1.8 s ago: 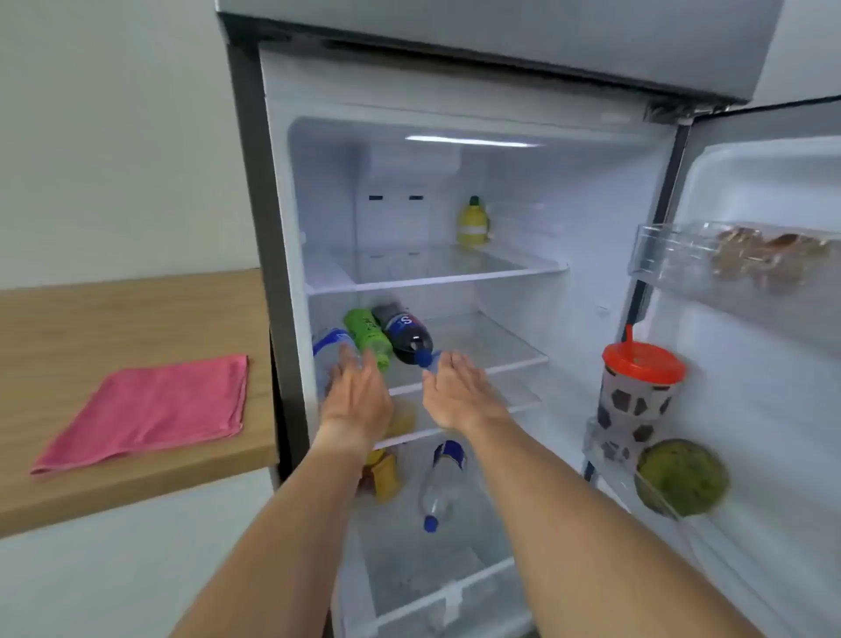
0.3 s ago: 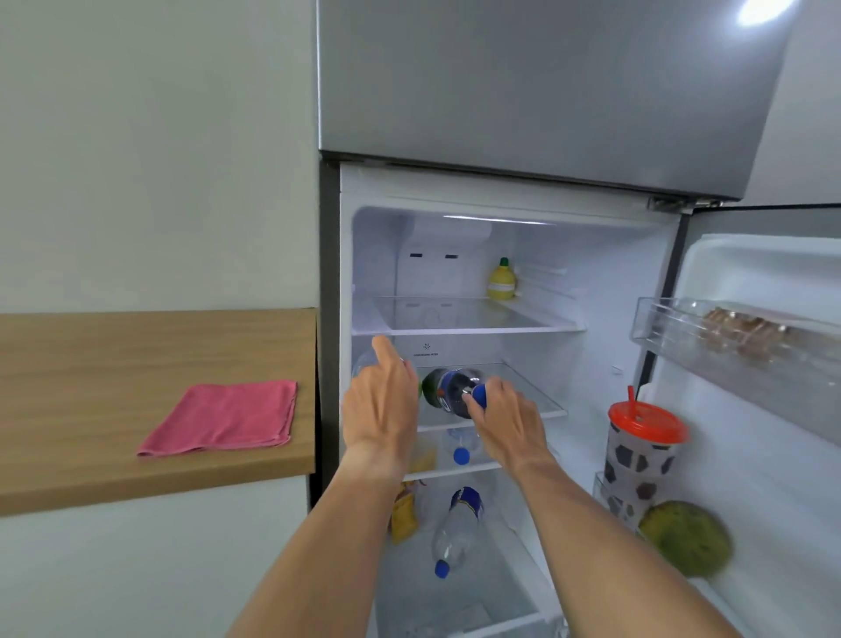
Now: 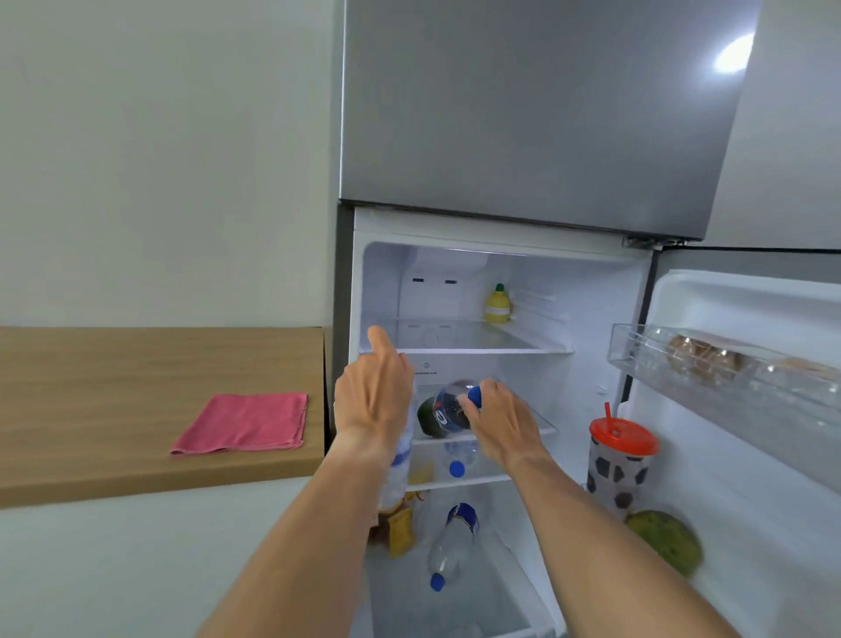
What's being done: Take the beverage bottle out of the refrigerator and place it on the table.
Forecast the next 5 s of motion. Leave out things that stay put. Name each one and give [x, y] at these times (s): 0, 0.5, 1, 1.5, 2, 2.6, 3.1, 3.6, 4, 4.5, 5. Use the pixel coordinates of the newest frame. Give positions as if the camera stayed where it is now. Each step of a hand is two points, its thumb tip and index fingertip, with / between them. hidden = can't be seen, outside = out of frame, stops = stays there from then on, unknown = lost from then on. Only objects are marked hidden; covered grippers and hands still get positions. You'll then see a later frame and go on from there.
large clear water bottle with blue label: [398, 460] [310, 536] [187, 366] [119, 322] [135, 318] [129, 307] stops
cola bottle with blue label: [451, 409] [451, 487] [324, 297] [219, 300] [229, 318] [224, 312] stops
green tea bottle: [400, 394] [400, 394] [400, 394] [400, 394] [400, 394] [400, 394] [400, 394] [400, 394] [400, 394] [405, 393] [417, 369]
left hand: [390, 346]/[382, 352] [328, 360]/[314, 375] [133, 145]/[99, 168] [103, 166]/[85, 180] [139, 175]/[118, 186] [115, 180]/[109, 186] [265, 341]/[266, 335] [418, 423]/[414, 415] [412, 424]/[413, 407] [406, 426]/[418, 412] [424, 369]/[409, 368]
right hand: [464, 394]/[478, 399] [436, 363]/[464, 387] [306, 127]/[336, 163] [198, 177]/[228, 201] [207, 221]/[231, 232] [207, 225]/[255, 203] [324, 364]/[358, 326] [444, 430]/[464, 408] [451, 443]/[466, 423] [459, 452]/[479, 424] [475, 431]/[501, 402]

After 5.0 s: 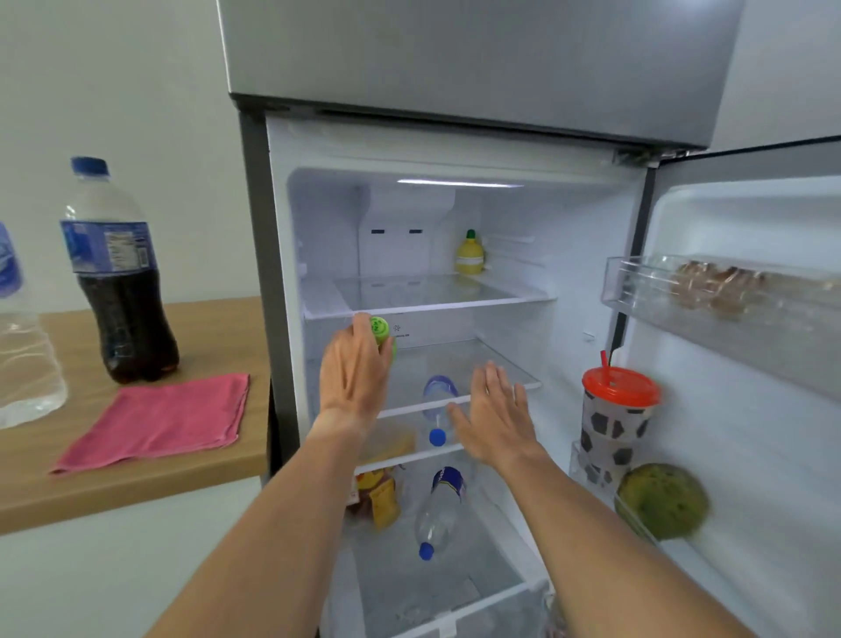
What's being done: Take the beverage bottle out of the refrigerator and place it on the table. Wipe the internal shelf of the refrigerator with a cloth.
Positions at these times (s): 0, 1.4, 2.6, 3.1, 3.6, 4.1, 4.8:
green tea bottle: [378, 333] outside outside hidden hidden hidden hidden
pink cloth: [164, 420] [172, 412] [315, 449] [493, 388] [491, 368] [454, 359] [429, 384]
left hand: [386, 332]/[369, 333] outside [188, 429]/[208, 404] [401, 384]/[392, 389] [365, 374]/[351, 373] [366, 371]/[351, 364] [367, 370]/[351, 363]
right hand: [454, 398]/[481, 362] [63, 443]/[140, 391] [301, 450]/[313, 467] [473, 384]/[471, 390] [483, 360]/[489, 353] [450, 349]/[449, 345] [421, 385]/[417, 371]

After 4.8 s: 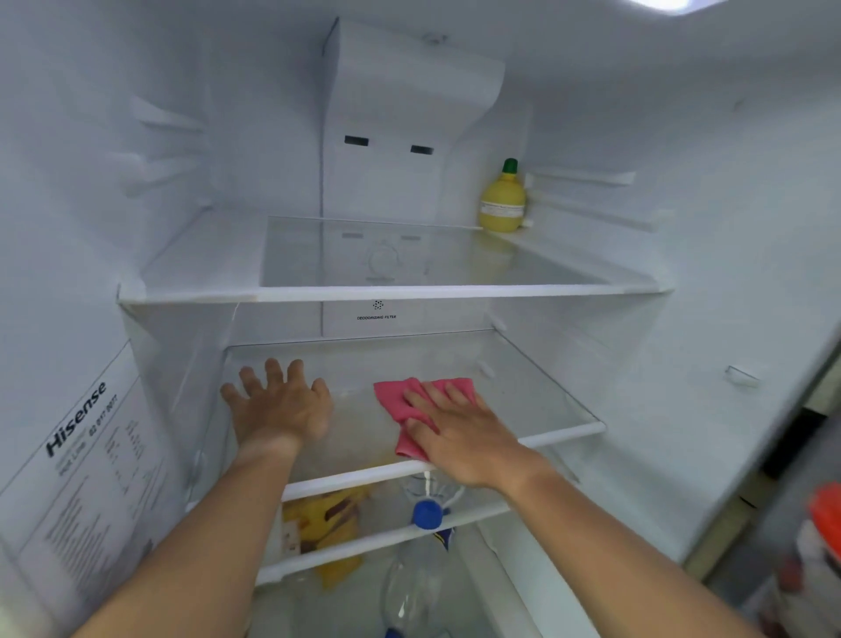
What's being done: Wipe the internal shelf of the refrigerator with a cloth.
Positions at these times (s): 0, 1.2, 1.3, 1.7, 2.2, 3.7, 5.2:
pink cloth: [420, 408] [407, 338] [424, 336] [474, 336] [528, 396] [297, 358] [328, 592]
left hand: [318, 379]/[296, 360] [317, 380]/[294, 358] [318, 378]/[295, 356] [318, 379]/[295, 356] [284, 413]/[268, 395] [284, 425]/[251, 393] [265, 610]/outside
right hand: [407, 419]/[402, 385] [392, 345]/[394, 324] [408, 339]/[407, 322] [456, 339]/[458, 320] [499, 405]/[508, 377] [278, 369]/[279, 342] [315, 619]/[305, 530]

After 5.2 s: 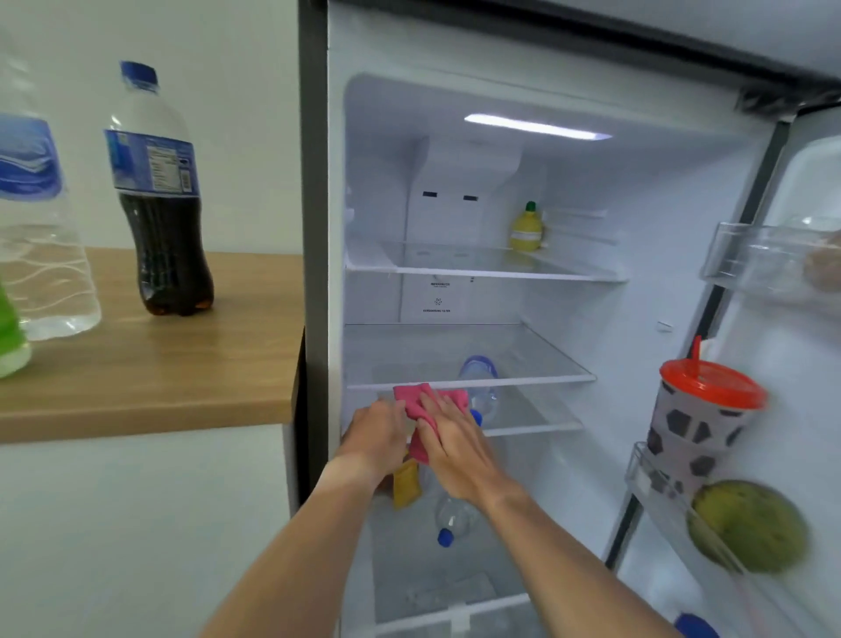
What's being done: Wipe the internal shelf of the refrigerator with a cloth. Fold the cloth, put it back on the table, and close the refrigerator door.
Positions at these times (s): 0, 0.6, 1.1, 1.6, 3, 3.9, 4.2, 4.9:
pink cloth: [426, 413] [440, 426] [261, 363] [147, 389] [170, 347] stops
lower refrigerator door: [775, 388] [775, 388] [775, 388] [775, 388] [775, 388] [775, 388] outside outside
left hand: [399, 410]/[402, 430] [442, 345]/[448, 358] [198, 272]/[221, 292] [64, 322]/[52, 329] [308, 381]/[308, 337] [302, 395]/[308, 324] [318, 396]/[312, 323] [266, 400]/[304, 356]
right hand: [422, 416]/[413, 388] [458, 423]/[515, 352] [355, 347]/[349, 346] [202, 323]/[214, 297] [425, 401]/[449, 371] [593, 567]/[684, 532] [538, 555]/[626, 506] [294, 418]/[363, 343]

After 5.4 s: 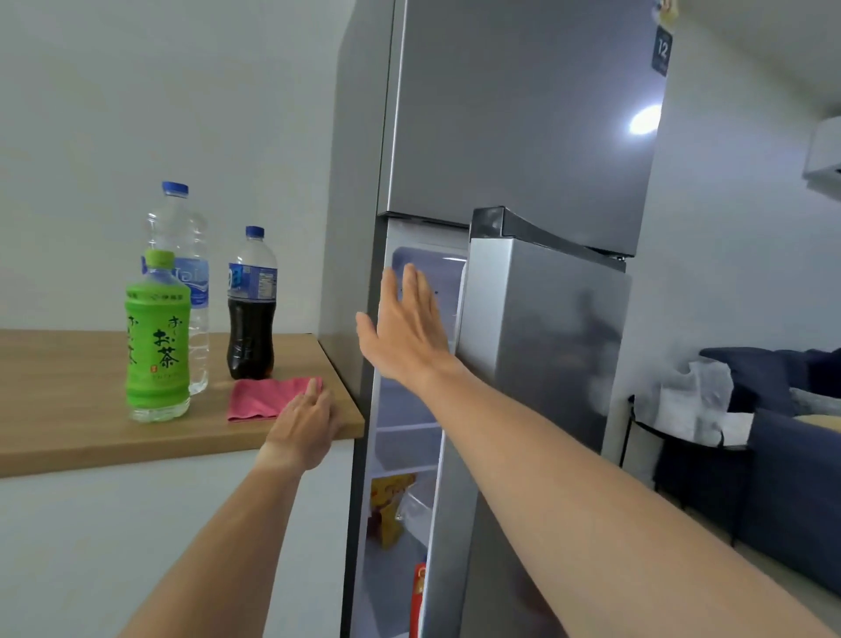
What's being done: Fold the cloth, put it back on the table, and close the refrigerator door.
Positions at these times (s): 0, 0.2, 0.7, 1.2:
lower refrigerator door: [539, 441] [514, 437] [493, 430] [495, 421]
right hand: [365, 312]/[395, 268] [358, 302]/[376, 245] [380, 309]/[421, 258] [373, 311]/[407, 260]

